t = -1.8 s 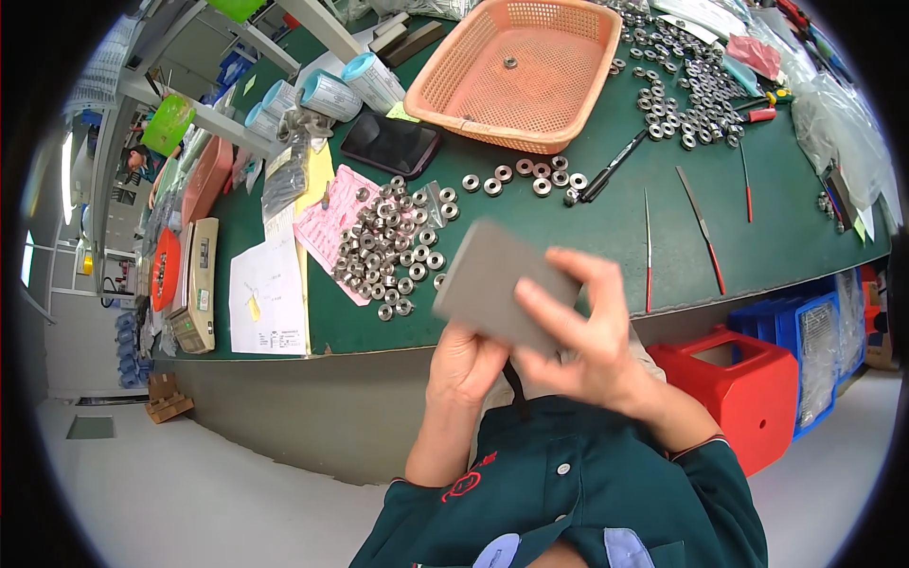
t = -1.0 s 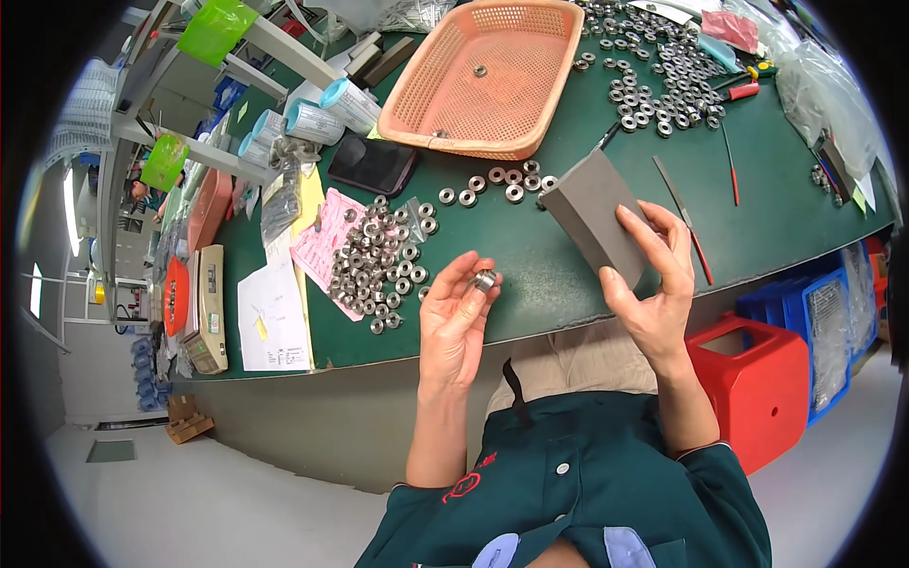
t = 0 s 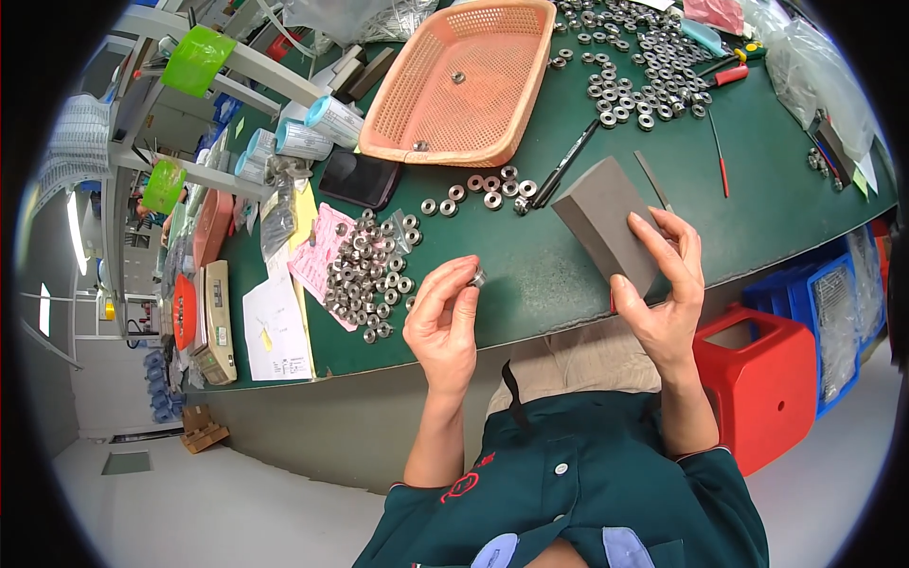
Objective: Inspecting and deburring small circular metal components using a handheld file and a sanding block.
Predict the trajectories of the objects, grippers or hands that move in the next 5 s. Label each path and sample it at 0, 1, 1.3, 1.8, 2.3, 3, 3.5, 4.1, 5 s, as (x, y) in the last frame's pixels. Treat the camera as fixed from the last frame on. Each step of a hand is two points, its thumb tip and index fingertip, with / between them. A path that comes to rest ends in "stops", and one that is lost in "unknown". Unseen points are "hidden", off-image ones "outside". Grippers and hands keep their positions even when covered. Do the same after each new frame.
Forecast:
grey sanding block: (611, 227) (728, 215) (738, 215) (732, 223) (724, 229) (721, 230) stops
small steel ring: (477, 277) (412, 127) (435, 104) stops
small steel ring: hidden (612, 123) (612, 123) (612, 123) (640, 126) stops
left hand: (469, 288)/(465, 265) (426, 114)/(419, 100) (606, 115)/(591, 114) (614, 121)/(624, 108) (626, 135)/(635, 126) (624, 141)/(622, 132) (591, 130)/(588, 113) (579, 118)/(589, 97) (601, 136)/(613, 98)
right hand: (616, 285)/(628, 221) (716, 258)/(744, 219) (723, 260)/(751, 222) (712, 274)/(744, 229) (704, 284)/(735, 235) (703, 286)/(734, 236) (700, 293)/(734, 244) (703, 293)/(737, 245) (701, 288)/(731, 240)

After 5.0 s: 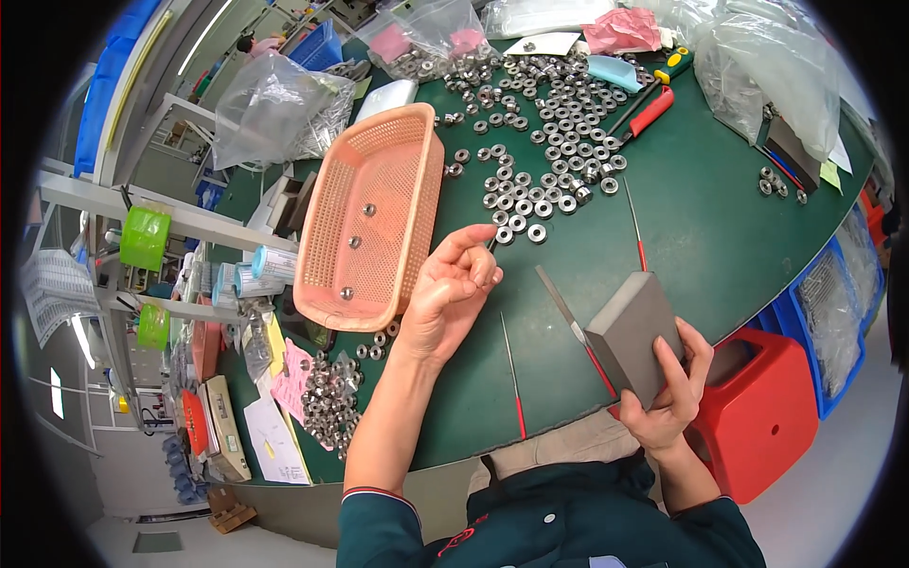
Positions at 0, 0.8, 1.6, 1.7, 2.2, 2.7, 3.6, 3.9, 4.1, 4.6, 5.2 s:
grey sanding block: (635, 337) (628, 330) (609, 324) stops
left hand: (472, 290)/(490, 226) (469, 319)/(484, 251) (476, 396)/(444, 327) (472, 399)/(438, 332) (457, 407)/(400, 360) (445, 413)/(404, 358) (450, 415)/(413, 379) (451, 416)/(413, 380) (450, 418)/(411, 382) stops
right hand: (626, 390)/(650, 343) (622, 384)/(644, 335) (502, 396)/(506, 388) (490, 400)/(495, 390) (463, 410)/(465, 399) (453, 419)/(456, 407) (462, 419)/(463, 407) (460, 419)/(462, 409) (463, 419)/(462, 410) (468, 418)/(468, 416) (467, 412)/(463, 416)

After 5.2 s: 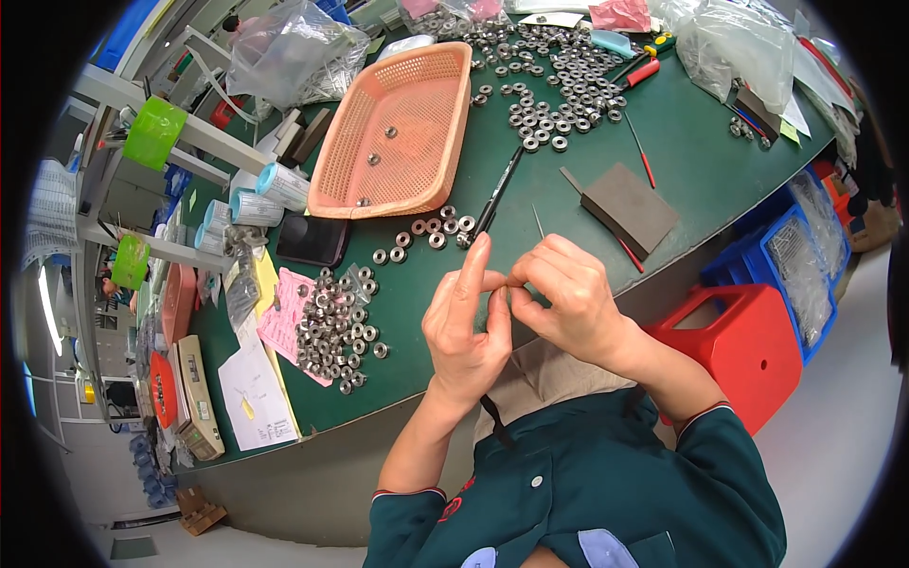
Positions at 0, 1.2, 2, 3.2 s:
left hand: (496, 297)/(482, 239) (483, 307)/(450, 246) (446, 301)/(378, 242) (469, 306)/(439, 243)
right hand: (519, 287)/(521, 284) (509, 294)/(506, 293) (486, 308)/(490, 301) (496, 299)/(497, 295)

